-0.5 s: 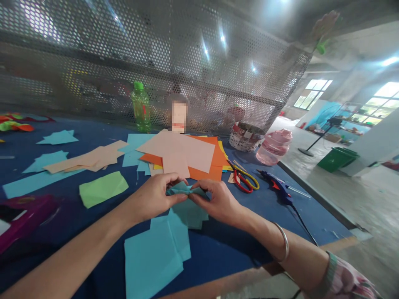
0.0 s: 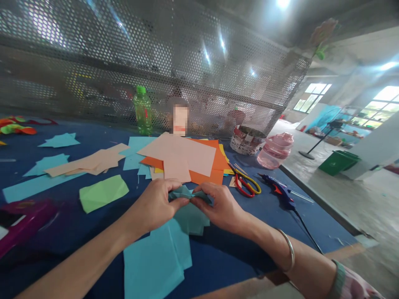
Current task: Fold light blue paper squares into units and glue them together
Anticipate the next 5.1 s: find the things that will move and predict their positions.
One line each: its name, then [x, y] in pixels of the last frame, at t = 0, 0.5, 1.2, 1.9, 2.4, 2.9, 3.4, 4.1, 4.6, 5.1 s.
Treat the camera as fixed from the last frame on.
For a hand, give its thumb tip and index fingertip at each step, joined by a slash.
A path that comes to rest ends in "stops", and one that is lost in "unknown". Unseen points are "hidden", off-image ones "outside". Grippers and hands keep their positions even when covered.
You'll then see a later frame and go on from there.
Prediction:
folded light blue paper unit: [186, 194] [187, 195] [191, 172] [199, 165] [203, 162] [200, 160] [200, 160] [200, 160] [202, 162] [201, 158]
right hand: [191, 199]/[189, 199] [192, 202]/[192, 201] [199, 179]/[199, 178] unknown

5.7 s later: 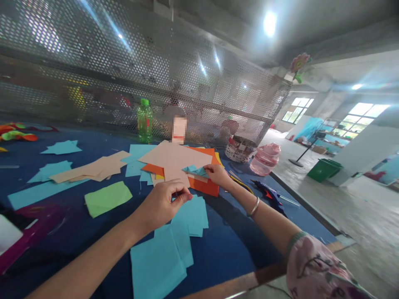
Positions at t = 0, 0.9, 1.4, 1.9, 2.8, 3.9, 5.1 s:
light blue paper square: [156, 265] [156, 265] [152, 267] [156, 256] [166, 247] [180, 225] [182, 222]
light blue paper square: [181, 243] [181, 243] [181, 243] [170, 234] [191, 236] hidden hidden
left hand: [191, 194]/[189, 202] outside unknown
right hand: [199, 171]/[200, 167] [218, 191]/[210, 186] outside/[152, 278] [180, 248]/[176, 241] [195, 219]/[192, 215] [183, 236]/[180, 224] [194, 214]/[182, 215]

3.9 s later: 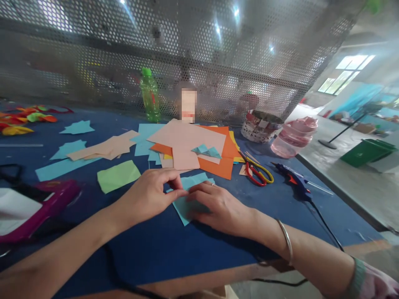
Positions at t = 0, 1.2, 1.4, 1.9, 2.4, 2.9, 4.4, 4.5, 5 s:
light blue paper square: [188, 205] [191, 202] [191, 195] [195, 185] [185, 171] [190, 174] [192, 180] stops
left hand: [185, 187]/[177, 193] [170, 202]/[193, 189] [188, 202]/[195, 179] [188, 190]/[196, 181] [182, 174]/[186, 179] [180, 179]/[191, 176] [190, 176]/[179, 164] stops
right hand: [190, 216]/[187, 205] [202, 196]/[189, 196] [201, 186]/[198, 190] [203, 188]/[199, 190] [199, 194]/[197, 174] [199, 186]/[206, 169] [199, 182]/[202, 176] [200, 180]/[202, 181] [202, 178]/[205, 186]

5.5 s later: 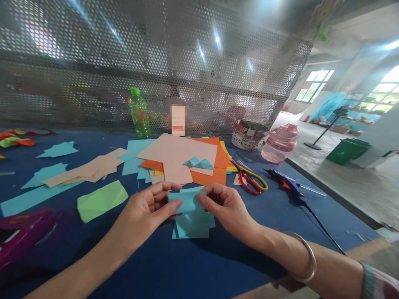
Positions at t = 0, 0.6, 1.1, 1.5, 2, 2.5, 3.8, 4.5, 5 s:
light blue paper square: [187, 202] [184, 205] [186, 204] [186, 203] [185, 203] [187, 202] [183, 192] [186, 193] [187, 199]
left hand: [187, 201]/[180, 191] [189, 211]/[182, 220] [191, 210]/[181, 223] [189, 209]/[186, 216] [190, 211]/[185, 219] [190, 211]/[177, 225] [182, 198]/[168, 213] [179, 196]/[164, 213] [179, 203]/[165, 219]
right hand: [195, 196]/[199, 202] [191, 204]/[195, 205] [185, 214]/[191, 217] [188, 210]/[193, 216] [188, 210]/[191, 217] [190, 208]/[195, 218] [199, 196]/[200, 205] [202, 190]/[205, 200] [204, 195]/[198, 194]

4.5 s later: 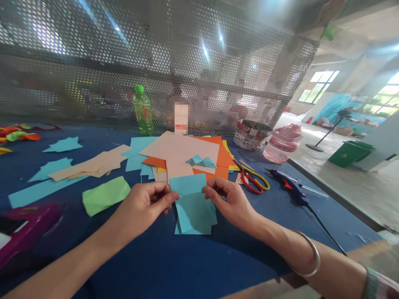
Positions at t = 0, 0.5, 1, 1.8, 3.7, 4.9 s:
light blue paper square: [189, 189] [190, 195] [193, 197] [189, 208] [191, 219] [197, 217]
left hand: [182, 192]/[167, 209] [182, 199]/[167, 214] [182, 199]/[169, 215] [191, 218]/[204, 196] unknown
right hand: [204, 187]/[207, 197] [207, 192]/[200, 191] [199, 197]/[198, 191] [205, 207]/[195, 215] [194, 218]/[201, 219] [200, 219]/[195, 205]

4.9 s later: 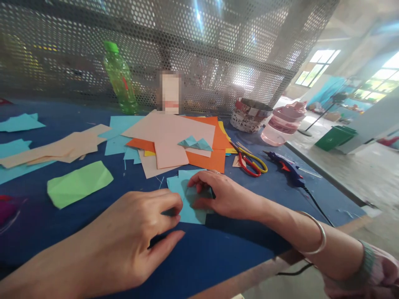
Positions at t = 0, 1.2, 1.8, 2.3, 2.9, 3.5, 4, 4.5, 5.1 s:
left hand: [181, 226]/[175, 238] [181, 210]/[186, 206] [179, 204]/[186, 205] [163, 196]/[178, 205] [162, 208]/[184, 219] [163, 208]/[183, 222] [163, 205]/[188, 210] [161, 215]/[181, 223] [160, 217]/[181, 227]
right hand: [194, 205]/[189, 190] [202, 201]/[184, 194] [202, 196]/[185, 192] [200, 200]/[194, 209] [186, 202]/[193, 200] [188, 197]/[194, 200] [189, 198]/[194, 199] [193, 195]/[193, 187] [191, 195]/[191, 182]

